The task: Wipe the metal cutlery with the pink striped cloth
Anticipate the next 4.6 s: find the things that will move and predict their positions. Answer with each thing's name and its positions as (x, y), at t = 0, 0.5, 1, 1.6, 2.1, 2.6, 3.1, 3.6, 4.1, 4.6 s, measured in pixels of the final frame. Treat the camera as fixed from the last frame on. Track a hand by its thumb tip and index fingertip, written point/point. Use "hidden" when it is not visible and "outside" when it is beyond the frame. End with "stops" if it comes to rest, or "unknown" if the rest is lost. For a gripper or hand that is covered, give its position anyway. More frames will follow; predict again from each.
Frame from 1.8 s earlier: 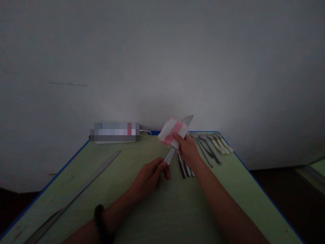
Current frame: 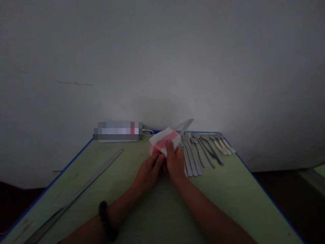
pink and white striped cloth: (165, 141) (168, 140) (166, 139) (166, 142) (166, 141) (167, 140) (166, 142) (168, 140) (172, 137) (165, 140)
metal table knife: (174, 140) (179, 137) (182, 137) (183, 143) (182, 142) (184, 140) (182, 143) (183, 139) (186, 135) (173, 137)
left hand: (165, 157)/(165, 165) (164, 157)/(165, 162) (166, 155)/(164, 154) (158, 151)/(159, 160) (166, 156)/(163, 154) (166, 155)/(164, 154) (163, 153)/(162, 159) (167, 157)/(166, 160) (156, 149)/(151, 149) (167, 157)/(167, 164)
right hand: (169, 141)/(165, 153) (170, 140)/(168, 147) (167, 141)/(166, 145) (164, 142)/(163, 152) (167, 141)/(165, 154) (168, 141)/(166, 154) (167, 143)/(166, 159) (168, 142)/(167, 157) (175, 136)/(172, 150) (166, 141)/(165, 155)

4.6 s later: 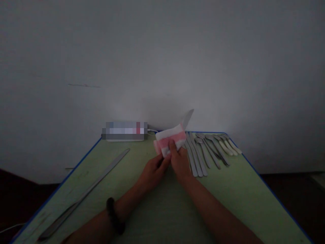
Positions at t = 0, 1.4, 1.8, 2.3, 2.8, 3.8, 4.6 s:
pink and white striped cloth: (170, 140) (195, 129) (203, 127) (201, 125) (198, 127) (190, 128) (197, 125)
metal table knife: (178, 137) (186, 147) (186, 149) (184, 144) (185, 144) (185, 147) (184, 144)
left hand: (172, 157)/(172, 163) (176, 164)/(178, 167) (174, 165)/(177, 166) (171, 161)/(173, 161) (171, 163)/(172, 159) (171, 165)/(172, 157) (169, 164)/(170, 155)
right hand: (171, 140)/(170, 155) (199, 127)/(194, 133) (208, 124)/(206, 127) (208, 126)/(205, 125) (205, 125)/(204, 125) (193, 128)/(194, 127) (203, 128)/(203, 127)

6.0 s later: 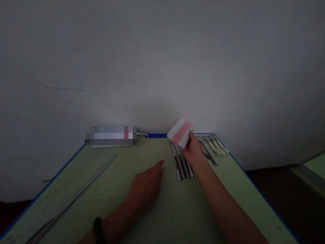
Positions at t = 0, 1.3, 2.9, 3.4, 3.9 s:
pink and white striped cloth: (181, 132) (196, 134) (167, 144) (204, 129) (168, 144)
metal table knife: (174, 151) (181, 156) (172, 149) (183, 160) (174, 151)
left hand: (161, 171)/(163, 162) (164, 177)/(167, 170) (163, 167)/(166, 175) (168, 177)/(165, 180) (164, 172)/(163, 174)
right hand: (190, 132)/(186, 131) (199, 132)/(194, 133) (182, 137)/(174, 138) (208, 128)/(202, 130) (183, 138)/(173, 142)

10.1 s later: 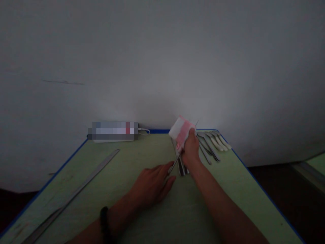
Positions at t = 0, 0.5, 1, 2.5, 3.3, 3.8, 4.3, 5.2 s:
pink and white striped cloth: (181, 131) (175, 135) (168, 139) (187, 127) (202, 127) (202, 126) (196, 130) (167, 131)
metal table knife: (180, 153) (175, 144) (174, 148) (181, 155) (165, 155) (170, 151) (173, 150) (171, 157)
metal table knife: (79, 191) (79, 191) (79, 191) (79, 191) (79, 191) (79, 191) (79, 191) (95, 170)
left hand: (173, 176)/(174, 164) (166, 167)/(165, 167) (168, 170)/(165, 173) (173, 174)/(171, 187) (166, 159)/(164, 165) (170, 154)/(166, 158) (173, 152)/(169, 157) (128, 152)/(127, 153)

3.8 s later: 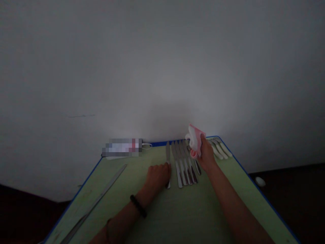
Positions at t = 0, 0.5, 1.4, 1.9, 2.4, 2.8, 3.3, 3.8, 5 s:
pink and white striped cloth: (194, 140) (189, 144) (163, 147) (165, 157) (170, 146) (167, 148) (161, 155) (175, 141) hidden
metal table knife: (97, 201) (97, 201) (108, 184) (114, 176) (121, 182) (130, 177) (132, 180) (133, 181) (161, 154)
left hand: (169, 167)/(166, 170) (172, 166)/(169, 169) (132, 169)/(132, 169) (121, 172)/(122, 170) (116, 188)/(124, 176) (130, 181)/(132, 177) (128, 183)/(132, 180) (126, 187)/(130, 184) (161, 157)/(159, 171)
right hand: (202, 134)/(195, 136) (197, 136)/(190, 139) (168, 145)/(164, 142) (165, 146)/(162, 150) (183, 139)/(170, 138) (175, 141)/(166, 139) (171, 146)/(167, 144) (182, 143)/(181, 135) unknown

